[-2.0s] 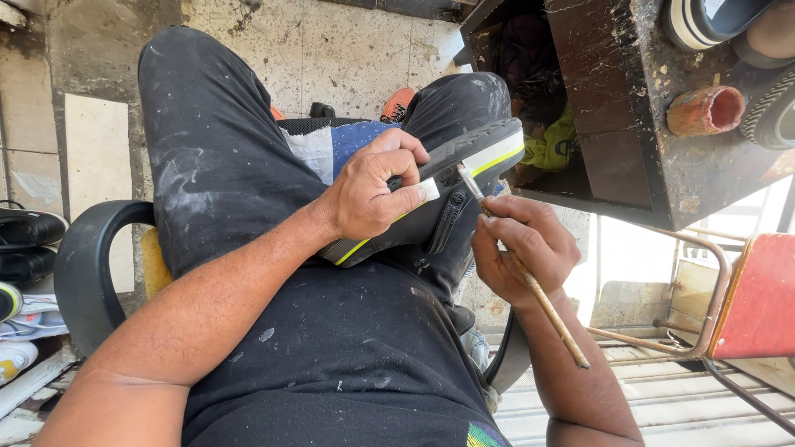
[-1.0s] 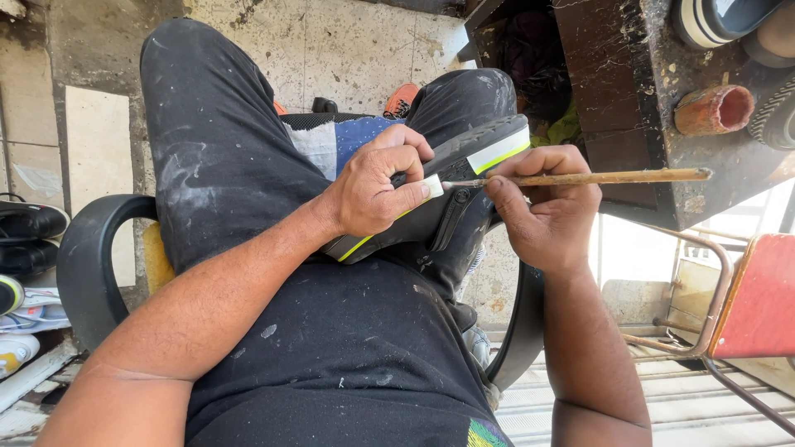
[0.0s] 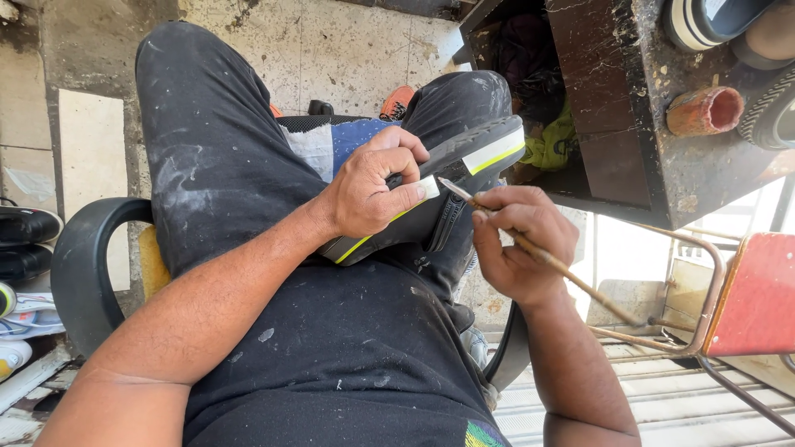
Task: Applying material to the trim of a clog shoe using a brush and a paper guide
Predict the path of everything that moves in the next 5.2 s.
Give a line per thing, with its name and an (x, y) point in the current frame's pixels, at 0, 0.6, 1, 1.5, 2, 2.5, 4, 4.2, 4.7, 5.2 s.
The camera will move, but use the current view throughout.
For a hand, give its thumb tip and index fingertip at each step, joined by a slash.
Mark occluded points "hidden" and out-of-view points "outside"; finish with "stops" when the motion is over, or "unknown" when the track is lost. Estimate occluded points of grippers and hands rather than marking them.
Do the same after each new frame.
black clog with white and neon trim: (429, 194) (432, 192) (431, 193) (430, 193) (429, 193) (429, 194) (425, 191) (423, 193) (400, 263) (414, 246)
long wooden-handled brush: (538, 251) (558, 219) (570, 233) (555, 248) (534, 267) (527, 259) outside outside outside (725, 178)
left hand: (423, 188)/(406, 193) (421, 191)/(408, 196) (420, 190)/(409, 194) (420, 191)/(409, 194) (420, 190)/(407, 194) (422, 190)/(409, 195) (421, 178)/(407, 186) (404, 169)/(393, 181) (399, 209)/(386, 216) (412, 198)/(412, 198)
right hand: (477, 208)/(492, 229) (493, 195)/(518, 203) (492, 204)/(516, 221) (484, 206)/(503, 226) (481, 207)/(488, 233) (472, 206)/(485, 228) outside outside (785, 143)/outside (762, 181)/(745, 159)

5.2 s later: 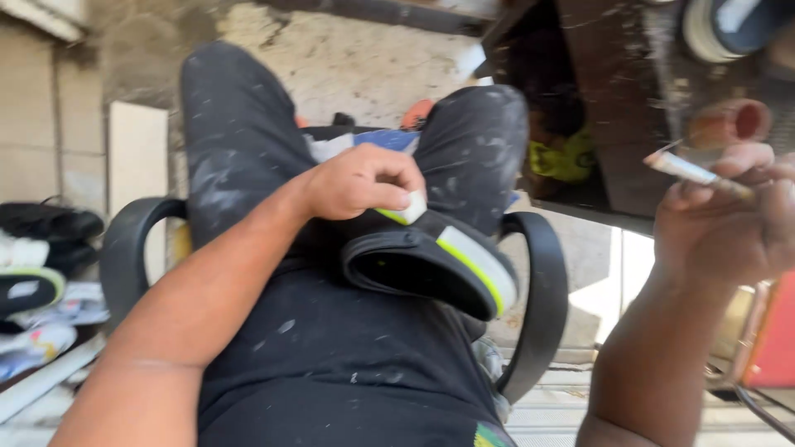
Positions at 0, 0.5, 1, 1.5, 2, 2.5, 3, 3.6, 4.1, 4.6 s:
long wooden-handled brush: (733, 187) (524, 179) (519, 180) (523, 186) (527, 172) (537, 168) (561, 164) (526, 161) (549, 154) (544, 161)
left hand: (415, 202)/(416, 202) (394, 209)/(394, 210) (393, 207)/(398, 211) (396, 207)/(400, 211) (398, 214)/(398, 217) (395, 210)/(394, 213) (397, 212)/(396, 215) (405, 211)/(409, 213) stops
right hand: (771, 191)/(753, 168) (468, 205)/(480, 191) (462, 202)/(477, 192) (462, 202)/(478, 193) (471, 190)/(486, 181) (464, 195)/(479, 185) (466, 190)/(484, 186) (462, 180)/(479, 173) (480, 169)/(498, 165) (471, 176)/(490, 171)

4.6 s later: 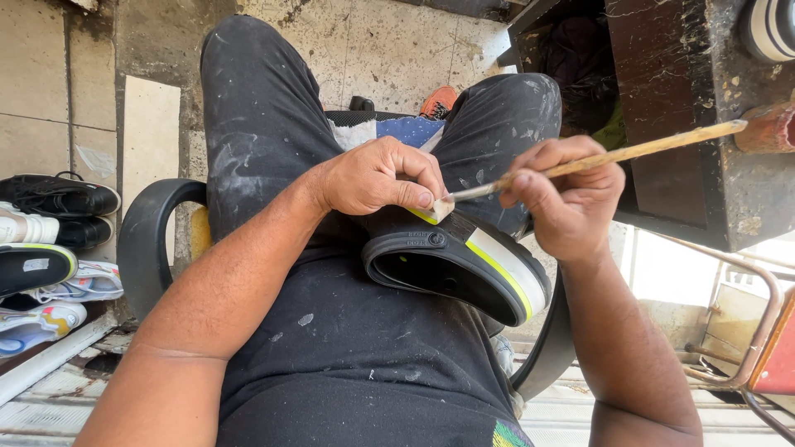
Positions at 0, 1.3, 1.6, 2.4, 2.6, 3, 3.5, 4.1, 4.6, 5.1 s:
black clog with white and neon trim: (442, 252) (441, 248) (437, 238) (446, 185) (451, 188) (462, 188) (465, 202) (471, 204) (463, 196) (458, 210)
long wooden-handled brush: (596, 160) (679, 193) (578, 267) (577, 103) (583, 108) (578, 94) (578, 110) (536, 129) outside outside
left hand: (439, 206)/(440, 209) (434, 212)/(437, 210) (414, 210)/(428, 199) (486, 156)/(474, 139) (490, 160)/(479, 139) (512, 154)/(499, 128) (513, 143)/(497, 124) (507, 147)/(510, 111) (502, 149)/(501, 114) (499, 161)/(493, 133)
right hand: (515, 171)/(535, 167) (585, 204)/(597, 217) (516, 290)/(531, 225) (552, 153)/(533, 102) (550, 153)/(538, 104) (561, 137)/(545, 89) (540, 146)/(545, 121) (529, 137)/(536, 133) outside outside

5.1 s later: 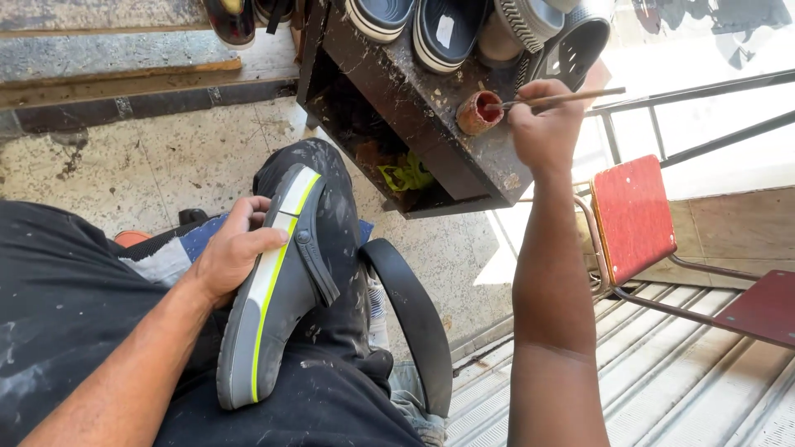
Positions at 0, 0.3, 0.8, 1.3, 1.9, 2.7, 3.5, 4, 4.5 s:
long wooden-handled brush: (555, 99) (570, 100) (567, 138) (454, 195) (401, 237) (385, 244) (381, 249) (381, 249) (379, 228)
left hand: (282, 235)/(277, 209) (271, 225)/(271, 207) (293, 236)/(275, 205) (291, 240)/(291, 220) (284, 241)/(282, 220) (288, 246)/(281, 228) (288, 246)/(271, 226) (293, 247)/(268, 213) (296, 241)/(263, 207)
right hand: (519, 108)/(518, 99) (530, 100)/(534, 95) (553, 110)/(556, 124) (387, 202)/(404, 192) (322, 227)/(336, 229) (308, 229)/(320, 236) (312, 228)/(319, 241) (310, 229)/(318, 240) (337, 206)/(342, 222)

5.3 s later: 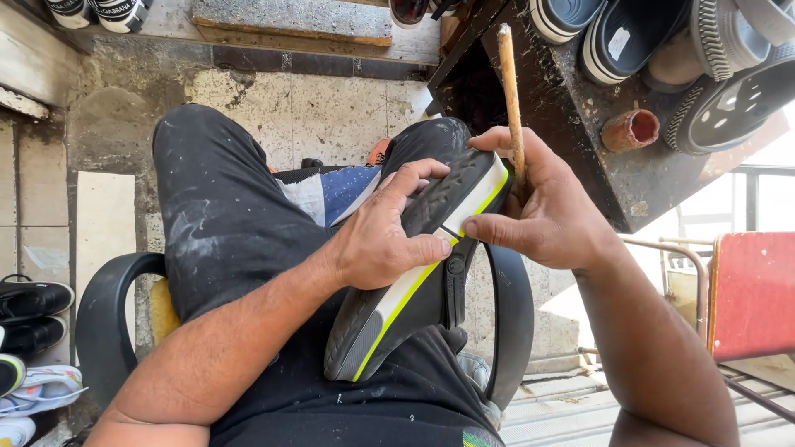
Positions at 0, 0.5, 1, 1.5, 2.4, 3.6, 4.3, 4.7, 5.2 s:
black clog with white and neon trim: (419, 271) (411, 279) (409, 271) (406, 270) (402, 269) (405, 214) (403, 220) (373, 192) (384, 189)
long wooden-handled brush: (513, 118) (490, 134) (489, 121) (481, 128) (470, 118) (513, 230) (470, 287) (583, 191) (506, 198)
left hand: (453, 245)/(449, 163) (432, 254)/(438, 180) (431, 248)/(439, 178) (426, 244)/(436, 177) (423, 241)/(431, 177) (421, 189)/(405, 122) (418, 194)/(401, 129) (357, 158)/(363, 121) (383, 164)/(363, 129)
right hand: (455, 230)/(466, 146) (453, 239)/(466, 158) (448, 232)/(461, 158) (444, 228)/(457, 155) (438, 230)/(451, 158) (464, 242)/(478, 186) (477, 261)/(451, 197) (500, 208)/(508, 194) (449, 214)/(463, 197)

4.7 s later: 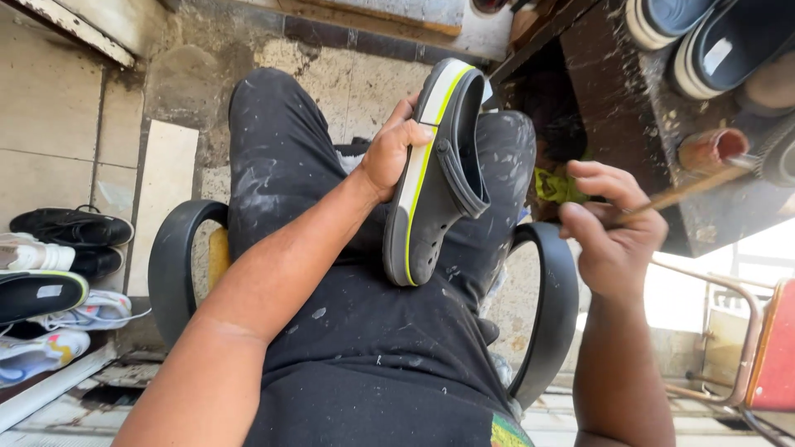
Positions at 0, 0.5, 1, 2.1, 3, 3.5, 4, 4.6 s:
black clog with white and neon trim: (435, 174) (447, 173) (425, 121) (439, 185) (434, 193) (442, 193) (449, 179) (397, 203)
long wooden-handled brush: (665, 199) (576, 196) (527, 199) (535, 192) (543, 194) (531, 199) (691, 213) (483, 222)
left hand: (427, 138)/(436, 102) (452, 147)/(435, 110) (391, 87)/(380, 71) (406, 138)/(434, 120) (410, 137)/(412, 134) (410, 140)/(424, 139) (420, 192)/(436, 126) (421, 217)/(419, 182)
right hand: (569, 206)/(581, 192) (513, 205)/(530, 190) (454, 227)/(493, 188) (472, 219)/(478, 217) (476, 219)/(479, 218) (483, 213)/(480, 216) (660, 194)/(603, 167) (448, 222)/(464, 188)

